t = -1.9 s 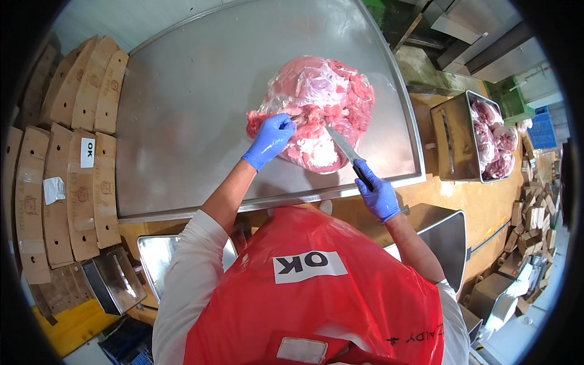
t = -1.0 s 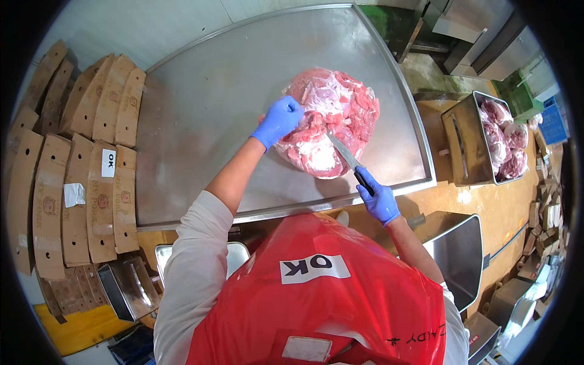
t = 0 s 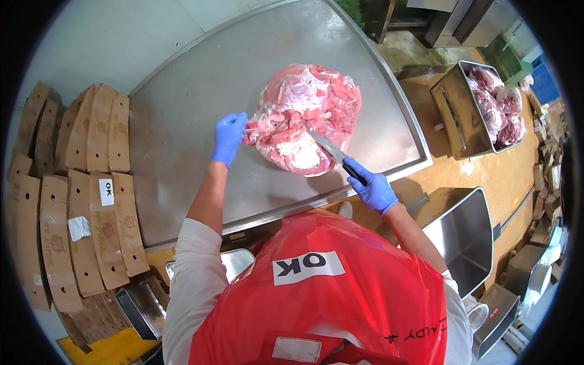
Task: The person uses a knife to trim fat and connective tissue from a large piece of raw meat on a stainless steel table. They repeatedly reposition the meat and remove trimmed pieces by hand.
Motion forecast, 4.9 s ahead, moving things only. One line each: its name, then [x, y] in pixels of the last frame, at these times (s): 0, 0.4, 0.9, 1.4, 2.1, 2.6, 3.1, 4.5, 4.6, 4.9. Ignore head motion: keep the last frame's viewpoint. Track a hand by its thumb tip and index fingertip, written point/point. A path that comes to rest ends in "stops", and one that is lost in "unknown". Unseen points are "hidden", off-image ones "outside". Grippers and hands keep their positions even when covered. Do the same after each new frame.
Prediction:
black-handled knife: [339, 157] [347, 153] [365, 143] [315, 133] [309, 125] [338, 144] [337, 148] [338, 138] [337, 140] [350, 149]
left hand: [246, 117]/[248, 123] [222, 114]/[225, 118] [275, 134]/[253, 110] [280, 134]/[272, 127] [279, 137]/[271, 134] [276, 137]/[270, 130] [281, 143]/[276, 139] [267, 151]/[265, 154] [267, 152]/[264, 155] [264, 160]/[264, 165]
right hand: [349, 180]/[347, 159] [360, 175]/[357, 156] [390, 167]/[381, 145] [336, 142]/[329, 129] [322, 123]/[325, 118] [360, 161]/[344, 144] [361, 178]/[351, 157] [361, 157]/[351, 140] [361, 159]/[351, 141] [370, 172]/[362, 152]

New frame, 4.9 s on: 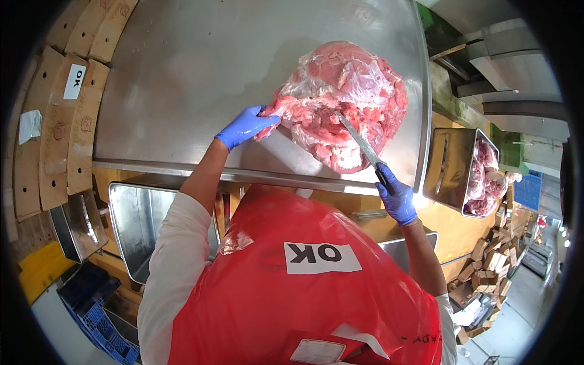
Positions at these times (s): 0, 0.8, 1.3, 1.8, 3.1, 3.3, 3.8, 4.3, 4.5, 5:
black-handled knife: [370, 154] [373, 158] [388, 169] [388, 164] [371, 173] [370, 174] [385, 179] [385, 181] [381, 178] [377, 179]
left hand: [280, 119]/[275, 123] [289, 97]/[286, 106] [298, 120]/[289, 126] [290, 129]/[295, 124] [293, 136]/[293, 126] [325, 143]/[329, 115] [334, 148]/[331, 146] [317, 136]/[322, 128] [315, 126]/[329, 119] [214, 117]/[206, 120]
right hand: [377, 185]/[380, 164] [379, 189]/[383, 167] [396, 203]/[402, 179] [410, 191]/[402, 171] [370, 200]/[377, 184] [371, 204]/[378, 188] [383, 213]/[392, 195] [380, 212]/[390, 194] [375, 209]/[385, 191] [371, 210]/[381, 192]

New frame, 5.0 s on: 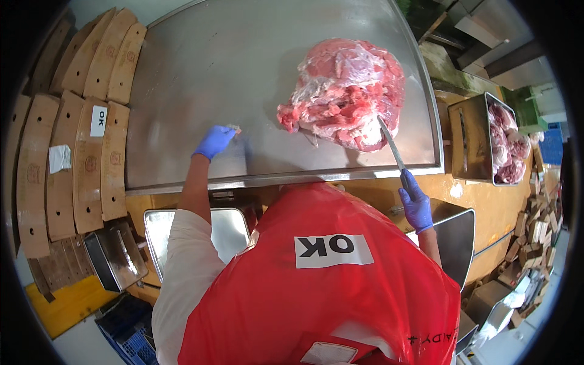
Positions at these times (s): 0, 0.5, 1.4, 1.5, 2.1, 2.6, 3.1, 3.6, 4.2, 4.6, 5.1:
large piece of raw meat: [347, 95] [354, 90] [344, 99] [343, 100] [334, 109] [326, 110] [330, 115] [328, 114] [324, 114] [324, 116] [323, 111]
black-handled knife: [397, 157] [395, 155] [378, 163] [387, 165] [379, 176] [378, 174] [392, 174] [401, 142] [362, 164] [390, 137] [365, 157]
left hand: [233, 133]/[227, 138] [311, 88]/[305, 77] [323, 139]/[315, 146] [326, 145]/[317, 151] [353, 82]/[347, 51] [332, 90]/[329, 68] [308, 93]/[309, 74] [302, 88]/[297, 68] [292, 94]/[287, 75] stops
right hand: [399, 189]/[404, 169] [401, 187]/[405, 167] [398, 198]/[394, 174] [403, 202]/[400, 178] [387, 210]/[388, 188] [390, 196]/[380, 186] [405, 196]/[399, 184] [417, 156]/[408, 152] [362, 193]/[368, 174] [401, 155]/[395, 150] [366, 180]/[371, 161]

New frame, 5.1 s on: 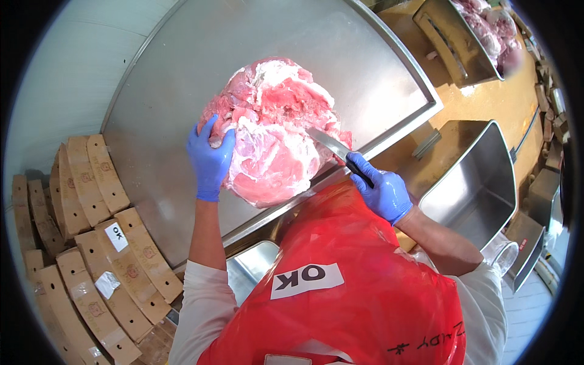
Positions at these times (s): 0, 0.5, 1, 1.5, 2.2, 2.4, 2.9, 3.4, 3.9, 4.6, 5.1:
large piece of raw meat: [273, 130] [271, 128] [282, 132] [293, 130] [283, 137] [280, 140] [278, 145] [280, 147] [275, 147] [283, 146] [284, 145]
black-handled knife: [341, 153] [340, 155] [364, 143] [347, 102] [341, 136] [356, 122] [342, 138] [337, 141] [341, 141] [376, 114] [363, 127]
left hand: [232, 133]/[217, 117] [231, 136]/[212, 121] [238, 145]/[220, 137] [272, 115]/[238, 90] [251, 123]/[224, 101] [252, 127]/[224, 103] [251, 128]/[226, 100] [249, 128]/[223, 106] [244, 128]/[221, 107] [257, 127]/[231, 100] [252, 129]/[227, 102]
right hand: [353, 178]/[350, 155] [351, 176]/[349, 154] [382, 169]/[376, 147] [367, 116]/[366, 109] [357, 161]/[351, 136] [378, 140]/[365, 120] [362, 159]/[352, 137] [350, 161]/[343, 141] [359, 164]/[349, 141] [405, 129]/[394, 120] [383, 150]/[375, 130]

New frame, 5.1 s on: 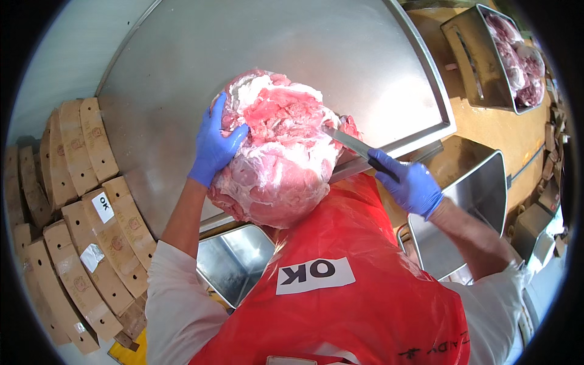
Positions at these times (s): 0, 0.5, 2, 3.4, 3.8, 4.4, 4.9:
large piece of raw meat: [276, 148] [276, 138] [269, 138] [273, 139] [275, 138] [271, 144] [278, 144]
black-handled knife: [362, 151] [336, 131] [376, 87] stops
left hand: [245, 127]/[222, 93] [233, 120]/[211, 102] [225, 124]/[211, 90] [289, 97]/[253, 66] [292, 99]/[258, 66] [288, 101]/[254, 70] [283, 99]/[252, 71]
right hand: [378, 176]/[374, 153] [335, 160]/[342, 139] [345, 106]/[343, 92] [305, 109]/[303, 110] [311, 107]/[308, 110] [305, 121]/[297, 116] [341, 113]/[334, 102]

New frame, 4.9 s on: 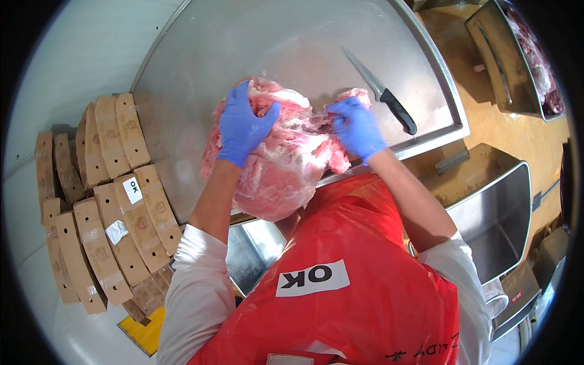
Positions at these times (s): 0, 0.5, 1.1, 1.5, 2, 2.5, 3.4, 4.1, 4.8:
black-handled knife: [381, 91] [381, 91] [382, 89] [383, 161] [345, 157] [337, 166] [335, 156] [343, 155] [333, 155]
left hand: [277, 106]/[249, 81] [244, 116]/[220, 97] [220, 146]/[208, 140] [214, 141]/[207, 137] [211, 130]/[204, 125] [210, 131]/[205, 124] [210, 140]/[207, 130] [210, 132]/[208, 125] [210, 137]/[210, 130]
right hand: [339, 117]/[333, 107] [432, 119]/[436, 110] [394, 114]/[400, 101] [397, 179]/[393, 158] [367, 176]/[355, 157] [357, 191]/[352, 168] [345, 185]/[346, 163] [360, 173]/[352, 155] [341, 183]/[346, 163]

